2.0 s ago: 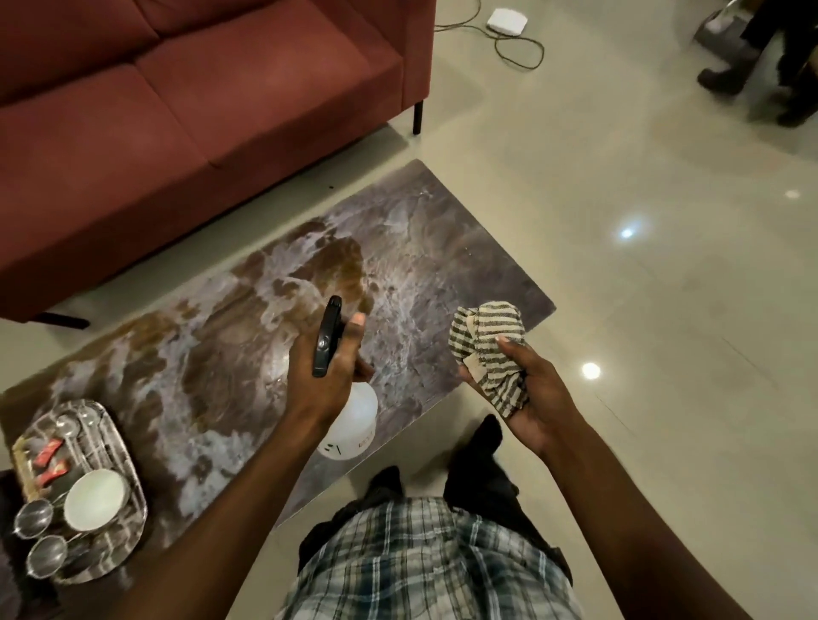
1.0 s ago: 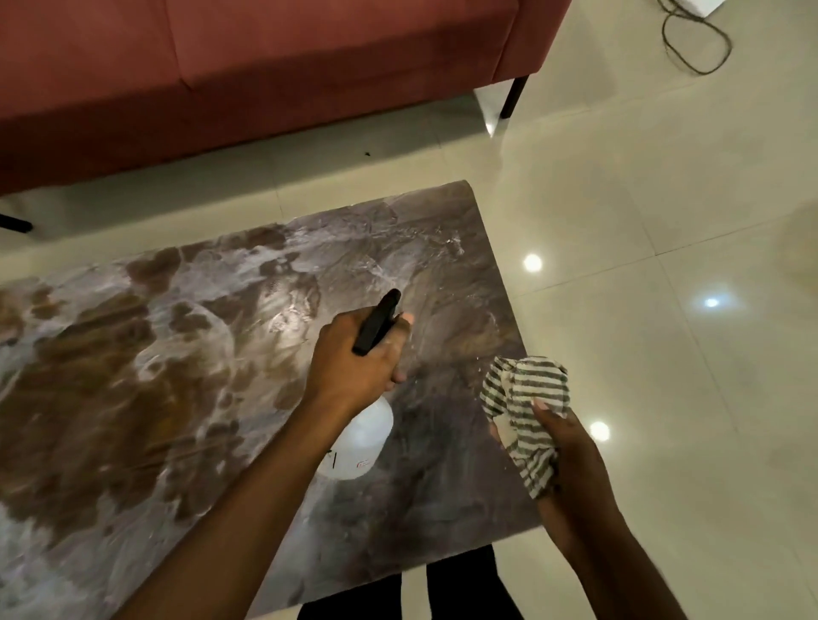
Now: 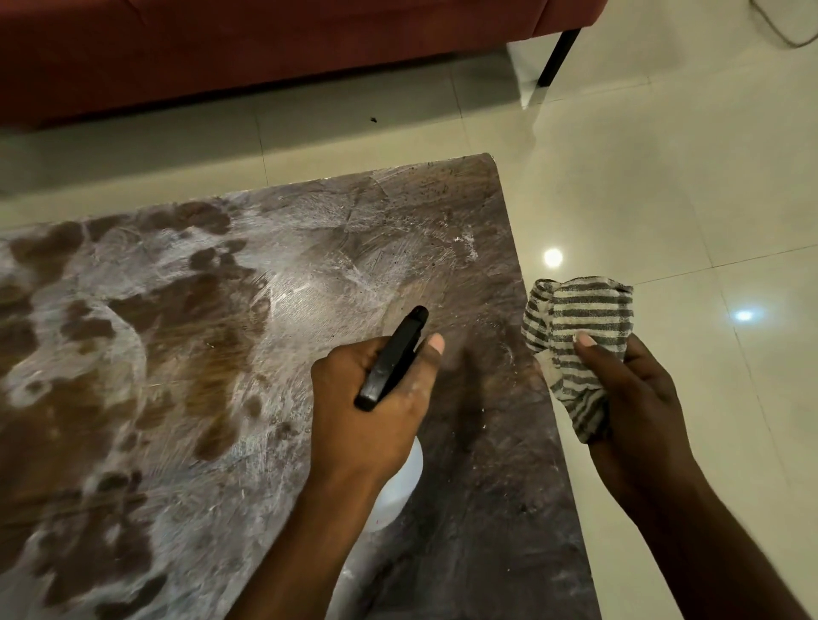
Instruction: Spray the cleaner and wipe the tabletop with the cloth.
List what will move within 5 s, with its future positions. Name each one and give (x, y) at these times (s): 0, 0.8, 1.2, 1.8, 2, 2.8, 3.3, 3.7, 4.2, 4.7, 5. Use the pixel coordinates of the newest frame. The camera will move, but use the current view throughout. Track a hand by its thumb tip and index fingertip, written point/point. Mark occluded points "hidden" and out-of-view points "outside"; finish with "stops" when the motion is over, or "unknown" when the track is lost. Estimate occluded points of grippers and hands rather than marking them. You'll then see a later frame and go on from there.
white spray bottle with black nozzle: (386, 417) (360, 465) (390, 465) (443, 543) (448, 575) outside outside outside outside outside outside
checkered cloth: (580, 343) (423, 254) (435, 213) (481, 205) (447, 262) (484, 267) (489, 297) (495, 341) (505, 352) (499, 392) (546, 471)
left hand: (435, 338)/(405, 387) (417, 380)/(390, 430) (446, 389)/(425, 425) (506, 465)/(480, 504) (506, 490)/(475, 545) (526, 581)/(490, 590) outside outside outside outside outside
right hand: (585, 345)/(576, 314) (447, 270)/(421, 231) (460, 235)/(426, 202) (494, 234)/(462, 198) (477, 301)/(434, 269) (493, 303)/(460, 266) (504, 331)/(473, 291) (511, 374)/(480, 330) (521, 389)/(485, 347) (522, 430)/(484, 387) (582, 476)/(536, 454)

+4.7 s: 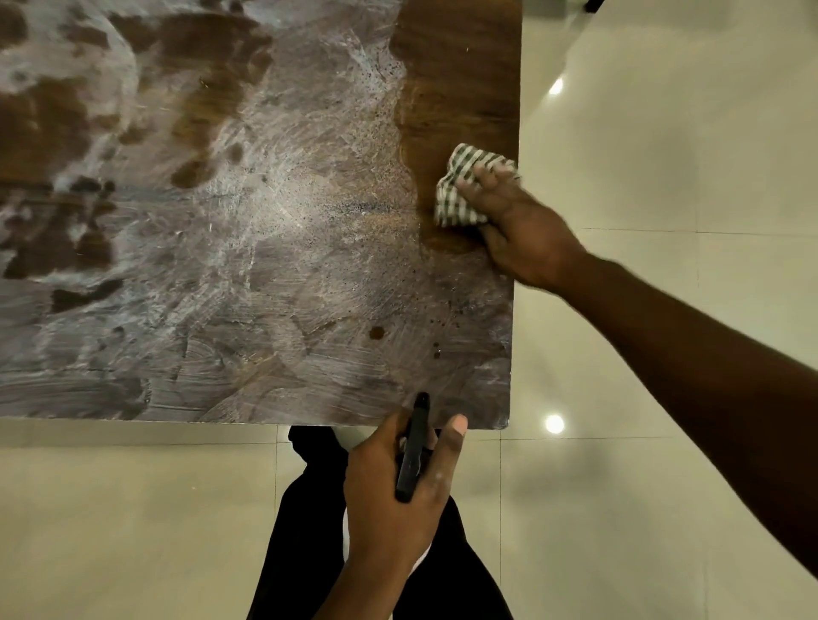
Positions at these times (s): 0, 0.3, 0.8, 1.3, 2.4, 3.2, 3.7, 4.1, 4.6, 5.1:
white spray bottle with black nozzle: (400, 492) (402, 508) (377, 506) (330, 515) (215, 483) (189, 397) (199, 312) (225, 260) (255, 201) (214, 132)
checkered cloth: (470, 185) (495, 267) (485, 363) (461, 416) (353, 391) (438, 231) (349, 292) (323, 177) (436, 71) (397, 74)
left hand: (460, 425)/(435, 447) (463, 440)/(434, 474) (429, 437)/(409, 467) (389, 444)/(365, 476) (285, 402)/(278, 426) (257, 311)/(240, 372) (268, 239)/(247, 293) (301, 189)/(279, 249) (316, 141)/(286, 198) (279, 59)/(264, 126)
right hand: (483, 227)/(458, 180) (526, 277)/(490, 246) (517, 382)/(480, 361) (499, 430)/(455, 403) (385, 421)/(342, 392) (445, 271)/(434, 224) (382, 309)/(353, 278) (315, 232)/(302, 190) (418, 108)/(428, 61) (413, 100)/(396, 60)

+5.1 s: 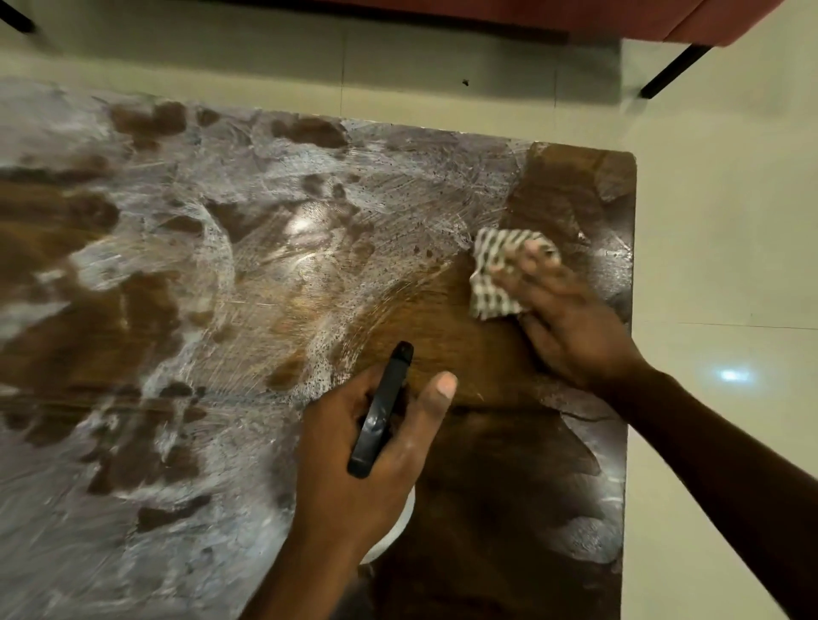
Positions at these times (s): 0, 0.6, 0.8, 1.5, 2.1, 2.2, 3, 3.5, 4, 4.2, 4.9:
white spray bottle with black nozzle: (372, 458) (364, 374) (358, 374) (316, 386) (242, 407) (238, 407) (192, 465) (150, 592) outside outside outside
checkered cloth: (510, 271) (511, 227) (555, 156) (421, 166) (312, 221) (291, 266) (398, 192) (427, 290) (381, 495) (393, 461) outside
left hand: (447, 376)/(413, 420) (436, 298)/(410, 344) (432, 298)/(393, 358) (383, 311)/(359, 354) (308, 328)/(290, 368) (297, 324)/(283, 359) (269, 398)/(247, 433) (224, 513)/(219, 530) outside outside outside
right hand: (527, 302)/(509, 255) (528, 258)/(512, 210) (521, 192)/(532, 142) (419, 213)/(407, 168) (328, 268)/(300, 228) (341, 283)/(300, 253) (379, 251)/(370, 193) (416, 331)/(419, 274) (409, 524)/(375, 476) (360, 514)/(356, 456) outside

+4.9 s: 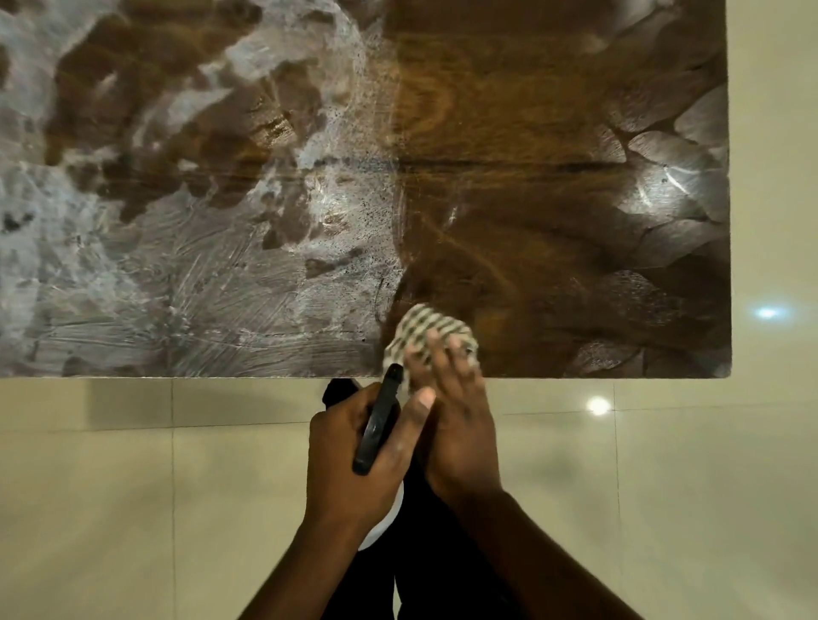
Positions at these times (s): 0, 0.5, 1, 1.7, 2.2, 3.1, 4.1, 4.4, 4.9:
white spray bottle with black nozzle: (371, 461) (326, 428) (265, 404) (206, 365) (211, 285) (238, 129) (261, 47) (235, 35) (163, 91)
checkered cloth: (431, 346) (517, 217) (485, 193) (425, 147) (356, 202) (398, 6) outside outside outside
left hand: (430, 389)/(406, 436) (380, 354)/(362, 400) (320, 323)/(306, 379) (258, 288)/(254, 342) (266, 205)/(251, 278) (294, 46)/(292, 123) outside/(303, 43) outside/(275, 35) (206, 9)/(220, 84)
right hand: (421, 395)/(411, 342) (483, 266)/(489, 219) (488, 233)/(480, 184) (422, 193)/(413, 145) (389, 229)/(353, 200) (377, 77)/(362, 28) (390, 8)/outside outside outside

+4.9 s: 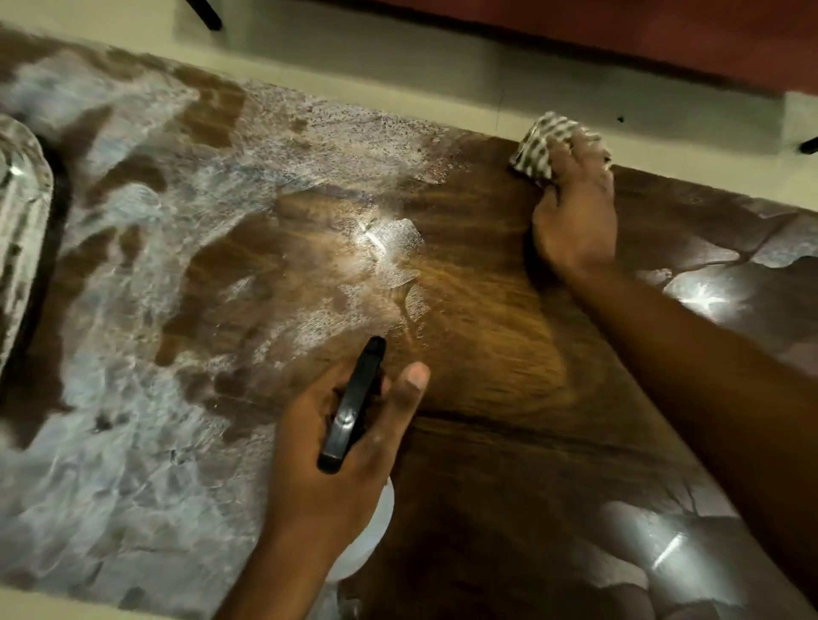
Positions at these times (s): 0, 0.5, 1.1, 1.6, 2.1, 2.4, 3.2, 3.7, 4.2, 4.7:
white spray bottle with black nozzle: (348, 460) (245, 551) outside outside outside outside outside outside outside outside
checkered cloth: (560, 151) (450, 286) (402, 382) (342, 561) outside outside (187, 549) (188, 476) (247, 402) (174, 381)
left hand: (420, 382)/(397, 412) (331, 469)/(310, 502) (251, 594)/outside outside outside outside outside outside outside outside
right hand: (539, 202)/(534, 142) (482, 328)/(442, 286) (426, 427)/(393, 379) (383, 596)/(350, 548) outside outside (184, 615)/(174, 554) (187, 527)/(185, 468) (234, 459)/(230, 398) (187, 435)/(178, 372)

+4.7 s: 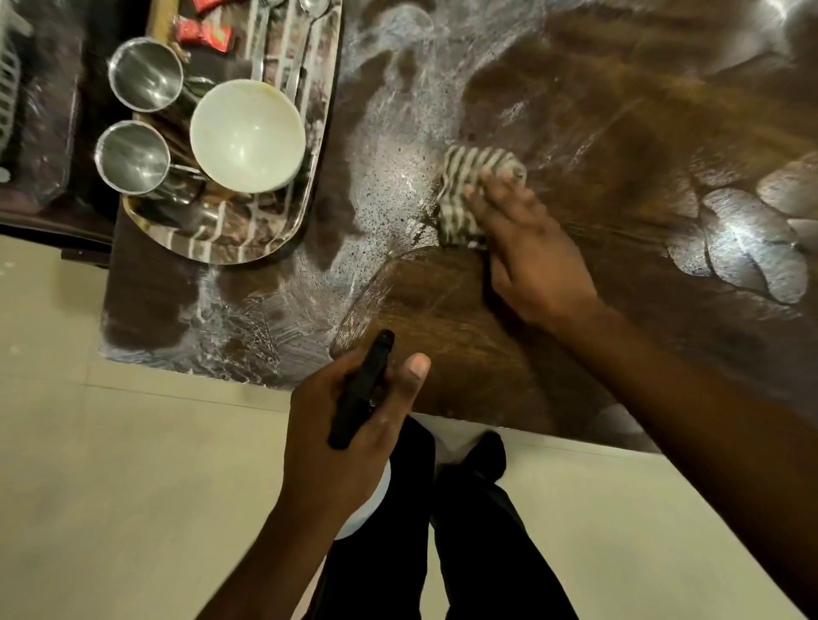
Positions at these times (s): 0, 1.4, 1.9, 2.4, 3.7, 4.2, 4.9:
white spray bottle with black nozzle: (353, 437) (394, 282) (487, 197) (544, 154) (577, 49) (530, 13) (431, 50)
checkered cloth: (478, 194) (464, 0) (558, 146) (591, 150) (594, 10) (512, 17) outside
left hand: (417, 359)/(391, 410) (459, 196)/(421, 275) (559, 141)/(539, 163) (623, 81)/(587, 135) outside/(599, 36) outside outside/(465, 24)
right hand: (495, 244)/(473, 189) (486, 61)/outside (614, 163)/(579, 121) (629, 187)/(586, 153) (655, 15)/outside (547, 77)/(507, 65) outside

